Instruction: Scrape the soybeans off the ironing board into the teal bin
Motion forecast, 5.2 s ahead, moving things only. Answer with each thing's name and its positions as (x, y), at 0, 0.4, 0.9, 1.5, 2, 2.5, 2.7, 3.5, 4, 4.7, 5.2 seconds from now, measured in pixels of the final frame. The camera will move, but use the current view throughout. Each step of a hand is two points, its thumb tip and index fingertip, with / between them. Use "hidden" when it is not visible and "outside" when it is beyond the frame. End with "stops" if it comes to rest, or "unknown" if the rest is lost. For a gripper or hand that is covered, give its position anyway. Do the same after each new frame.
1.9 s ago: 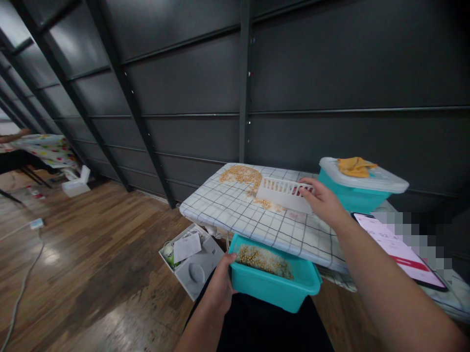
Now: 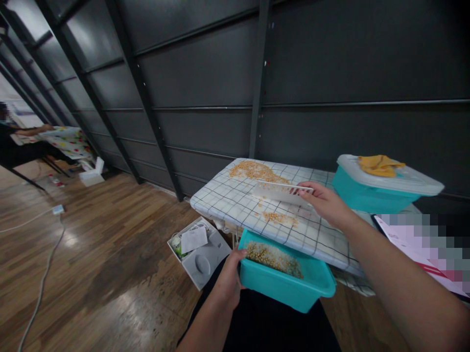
white slotted plastic scraper: (282, 193) (285, 198) (283, 198) (278, 198) (287, 205) (289, 209) (290, 210) (293, 218) (302, 191) (318, 200) (309, 207)
right hand: (298, 192)/(294, 188) (301, 195)/(298, 193) (301, 195)/(298, 192) (295, 200)/(290, 196) (304, 201)/(302, 201) (306, 200)/(306, 201) (306, 200)/(307, 200) (314, 203)/(312, 201) (332, 189)/(334, 184) (335, 204)/(333, 194) (328, 216)/(323, 208)

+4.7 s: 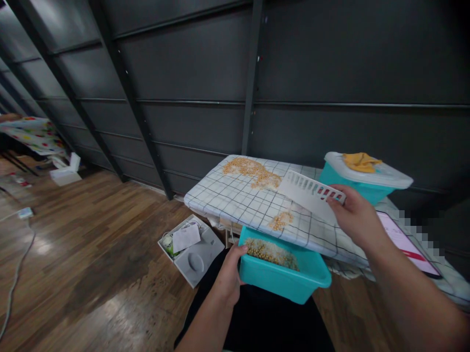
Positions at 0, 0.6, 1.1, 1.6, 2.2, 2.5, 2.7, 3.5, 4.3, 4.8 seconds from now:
white slotted plastic scraper: (310, 196) (303, 203) (298, 215) (298, 221) (301, 232) (296, 180) (282, 160) (272, 173) (277, 185) (281, 190)
right hand: (326, 199)/(323, 190) (320, 210)/(316, 203) (319, 222)/(313, 211) (319, 227)/(311, 216) (327, 243)/(318, 231) (315, 185)/(312, 177) (296, 162)/(293, 156) (286, 171)/(283, 166) (294, 181)/(293, 177) (299, 187)/(297, 187)

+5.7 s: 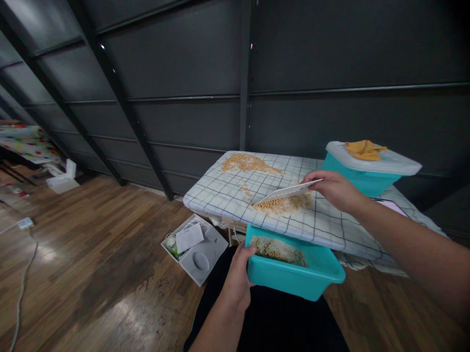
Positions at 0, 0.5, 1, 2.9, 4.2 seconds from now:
white slotted plastic scraper: (286, 192) (266, 189) (258, 192) hidden (292, 208)
open teal plastic bin: (292, 263) (293, 265) (292, 267) (288, 266) (275, 259)
left hand: (252, 246)/(256, 238) (252, 248)/(256, 239) (249, 253)/(253, 243) (246, 251)/(251, 241) (237, 244)/(244, 236)
right hand: (306, 186)/(305, 185) (280, 180)/(277, 178) (266, 175)/(264, 172) unknown

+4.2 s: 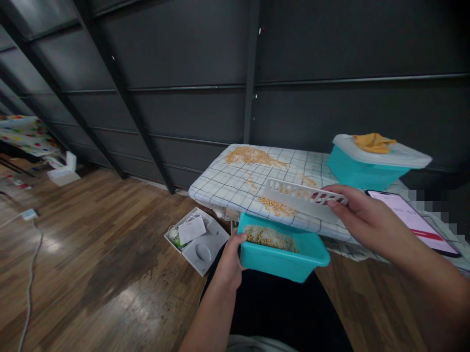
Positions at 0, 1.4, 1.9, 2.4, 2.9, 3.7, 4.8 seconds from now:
white slotted plastic scraper: (301, 198) (288, 197) (296, 203) (306, 209) (332, 194) (314, 188) (321, 210)
open teal plastic bin: (282, 247) (282, 248) (284, 249) (286, 249) (291, 250) stops
left hand: (245, 233)/(250, 227) (244, 234)/(248, 226) (246, 234)/(251, 226) (247, 234)/(252, 227) (252, 236)/(256, 229) stops
right hand: (328, 202)/(318, 192) (308, 197)/(300, 194) (315, 204)/(306, 202) (323, 207)/(317, 209) (357, 199)/(353, 190) (337, 191)/(330, 181) (349, 212)/(339, 200)

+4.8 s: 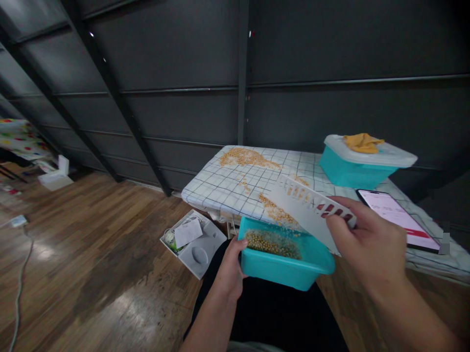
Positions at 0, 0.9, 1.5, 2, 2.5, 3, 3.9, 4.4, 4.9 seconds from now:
white slotted plastic scraper: (309, 212) (279, 179) (286, 196) (274, 184) (259, 183) (277, 196) (303, 216) (347, 194) (332, 195)
right hand: (335, 214)/(327, 202) (298, 182)/(289, 176) (312, 195)/(303, 192) (299, 181)/(291, 179) (271, 178)/(266, 179) (291, 186)/(289, 189) (326, 199)/(322, 201) (373, 202)/(369, 188) (359, 202)/(349, 187)

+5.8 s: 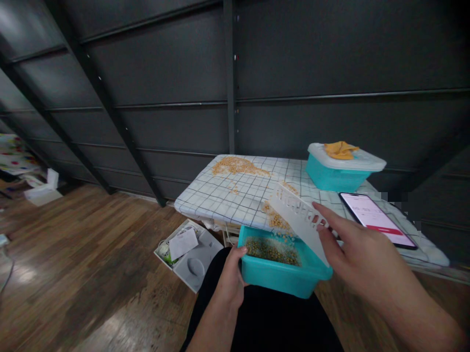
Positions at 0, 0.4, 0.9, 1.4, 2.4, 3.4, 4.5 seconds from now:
white slotted plastic scraper: (302, 219) (297, 205) (274, 195) (276, 206) (304, 198) (297, 178) (286, 199)
right hand: (321, 228)/(308, 203) (328, 217)/(312, 197) (296, 199)/(285, 191) (305, 210)/(290, 206) (333, 205)/(321, 196) (310, 178)/(306, 175) (305, 198)/(295, 196)

